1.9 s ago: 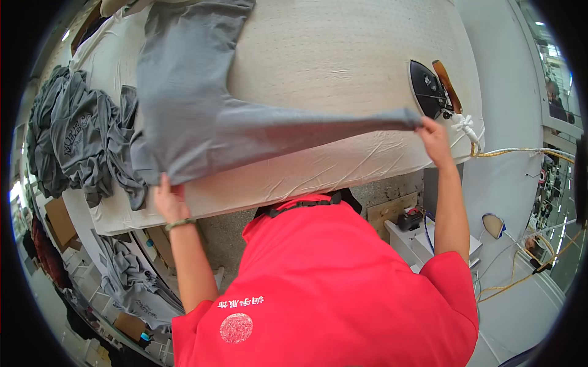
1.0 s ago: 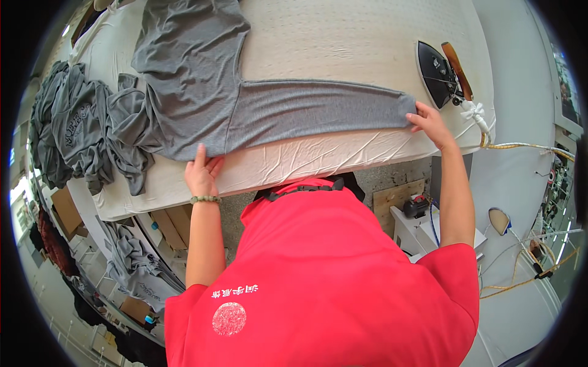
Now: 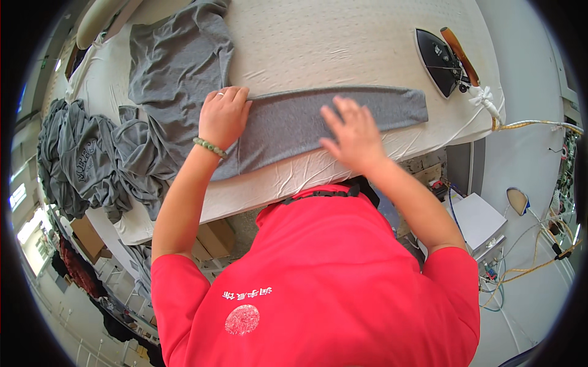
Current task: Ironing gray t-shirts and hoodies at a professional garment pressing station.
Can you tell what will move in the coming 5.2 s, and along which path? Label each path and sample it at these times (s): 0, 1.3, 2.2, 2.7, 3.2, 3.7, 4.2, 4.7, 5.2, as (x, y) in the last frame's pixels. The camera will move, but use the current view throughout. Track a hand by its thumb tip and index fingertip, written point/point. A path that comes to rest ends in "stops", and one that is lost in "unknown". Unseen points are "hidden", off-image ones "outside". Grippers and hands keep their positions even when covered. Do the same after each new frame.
gray MERCI hoodie: (182, 92) (192, 103) (195, 110) (194, 109) (195, 124) (195, 124) (195, 124) (195, 124) (203, 113)
black steam iron with wooden handle: (444, 62) (444, 62) (444, 62) (444, 62) (438, 72) (406, 115) (419, 89) (310, 93) (267, 98)
left hand: (248, 103)/(247, 92) (319, 112)/(314, 95) (396, 113)/(400, 94) (411, 114)/(409, 89) (415, 117)/(408, 90) (356, 128)/(347, 113) (371, 106)/(359, 89) (259, 110)/(250, 99) (178, 179)/(181, 182)
right hand: (323, 140)/(327, 106) (416, 113)/(412, 95) (409, 109)/(400, 91) (418, 118)/(416, 112) (444, 65)/(445, 55) (419, 125)/(409, 106) (420, 87)/(420, 75) (308, 87)/(312, 74) (282, 95)/(276, 82)

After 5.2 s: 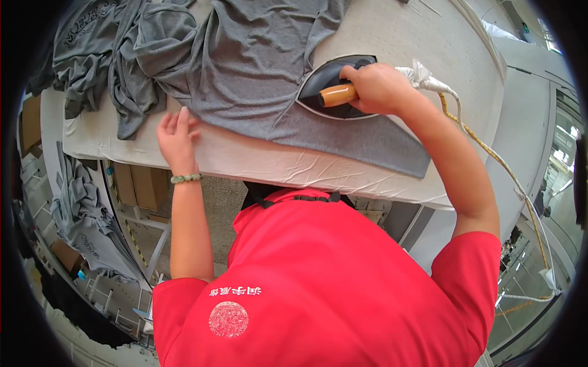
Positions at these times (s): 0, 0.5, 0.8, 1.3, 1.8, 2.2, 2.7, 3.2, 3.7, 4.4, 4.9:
gray MERCI hoodie: (253, 55) (257, 58) (259, 38) (387, 107) (366, 160) outside (291, 16) (267, 20) (272, 21) (272, 34) (290, 22)
black steam iron with wooden handle: (342, 90) (324, 144) (440, 142) (467, 148) stops
left hand: (181, 104)/(177, 110) (189, 122)/(192, 128) (175, 78)/(190, 68) (261, 176)/(299, 131) (281, 172)/(272, 165) unknown
right hand: (352, 96)/(353, 82) (328, 151)/(335, 137) (447, 139)/(450, 135) (470, 116)/(466, 106) (415, 99)/(416, 94) (535, 177)/(534, 165) (424, 141)/(429, 140) (420, 172)/(420, 168) (417, 156)/(414, 157) (422, 171)/(425, 152) (422, 160)/(432, 156)

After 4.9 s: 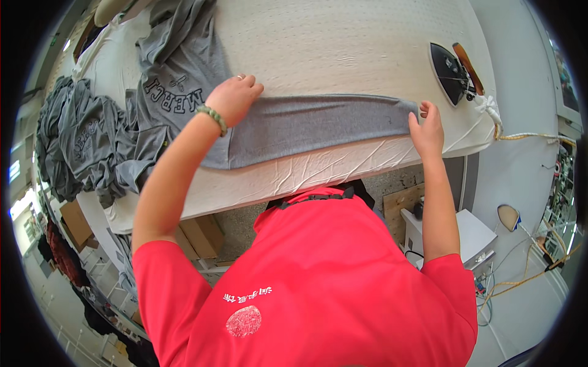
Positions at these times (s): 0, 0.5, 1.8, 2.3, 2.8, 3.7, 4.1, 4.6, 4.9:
gray MERCI hoodie: (188, 83) (180, 72) (192, 87) (193, 90) (192, 96) (193, 104) stops
black steam iron with wooden handle: (454, 73) (454, 73) (454, 73) (454, 73) (454, 73) (454, 73) (440, 85) (425, 101) (417, 90)
left hand: (254, 95)/(254, 93) (237, 102)/(235, 99) (328, 111)/(326, 89) (336, 104)/(334, 87) (330, 102)/(323, 86) (404, 114)/(400, 85) (404, 117)/(400, 83) (404, 118)/(398, 80) (392, 112)/(375, 85)
right hand: (413, 111)/(422, 102) (407, 114)/(408, 104) (411, 104)/(418, 95) (411, 113)/(402, 96) (408, 113)/(394, 94) (432, 96)/(431, 88) (447, 82)/(449, 74) (435, 103)/(426, 84) (417, 88)/(420, 75)

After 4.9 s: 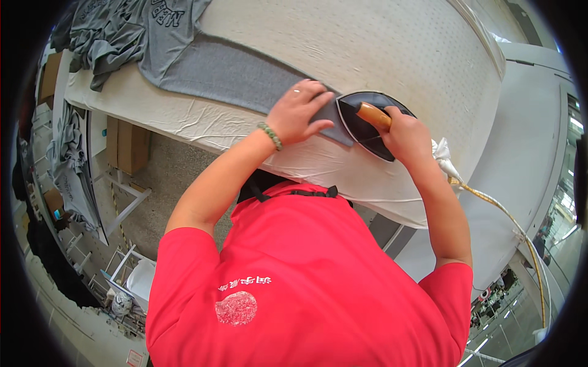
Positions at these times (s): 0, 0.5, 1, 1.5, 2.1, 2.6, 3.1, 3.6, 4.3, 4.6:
gray MERCI hoodie: (173, 23) (173, 23) (173, 23) (188, 17) (171, 9) (85, 92) (246, 71) (246, 77) (247, 75) (232, 64)
black steam iron with wooden handle: (375, 124) (284, 68) (221, 34) (230, 91) (411, 132) stops
left hand: (331, 127)/(332, 92) (222, 55)/(217, 37) (182, 120)/(180, 101) (113, 66)/(122, 68) (80, 41)/(88, 36) unknown
right hand: (376, 121)/(388, 112) (283, 62)/(305, 58) (232, 33)/(240, 23) (246, 98)/(262, 87) (334, 128)/(342, 103) (415, 188)/(410, 186) outside outside (310, 89)/(317, 90) (291, 124)/(299, 121)

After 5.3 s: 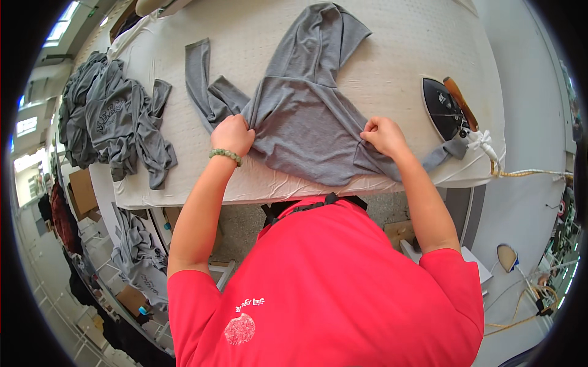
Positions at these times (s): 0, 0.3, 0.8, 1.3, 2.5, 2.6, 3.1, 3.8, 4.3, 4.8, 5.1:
gray MERCI hoodie: (303, 128) (310, 126) (314, 129) (274, 164) (314, 34) (329, 63) (468, 75) (297, 65) (283, 73) (287, 86) (294, 86)
left hand: (248, 131)/(242, 129) (239, 130)/(234, 127) (202, 228)/(191, 216) (255, 250)/(247, 238) unknown
right hand: (363, 135)/(368, 134) (386, 123)/(389, 118) (444, 86)/(441, 81) (322, 117)/(320, 113) unknown

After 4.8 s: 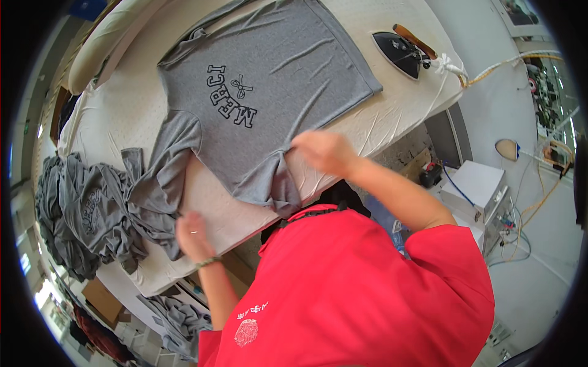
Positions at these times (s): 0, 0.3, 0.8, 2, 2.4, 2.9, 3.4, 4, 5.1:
gray MERCI hoodie: (262, 92) (269, 90) (279, 76) (287, 45) (294, 41) (296, 38) (304, 37) (329, 20) (324, 27)
left hand: (181, 219)/(183, 215) (267, 204)/(268, 204) (244, 216)/(232, 220) outside (300, 6)/(298, 0) (306, 9)/(304, 3) outside outside outside
right hand: (302, 150)/(297, 145) (397, 40)/(408, 23) (396, 54)/(398, 38) (305, 1)/(311, 5) (306, 8)/(306, 10) (310, 5)/(307, 7) (317, 8)/(315, 13) (388, 108)/(387, 104) (390, 106)/(397, 105)

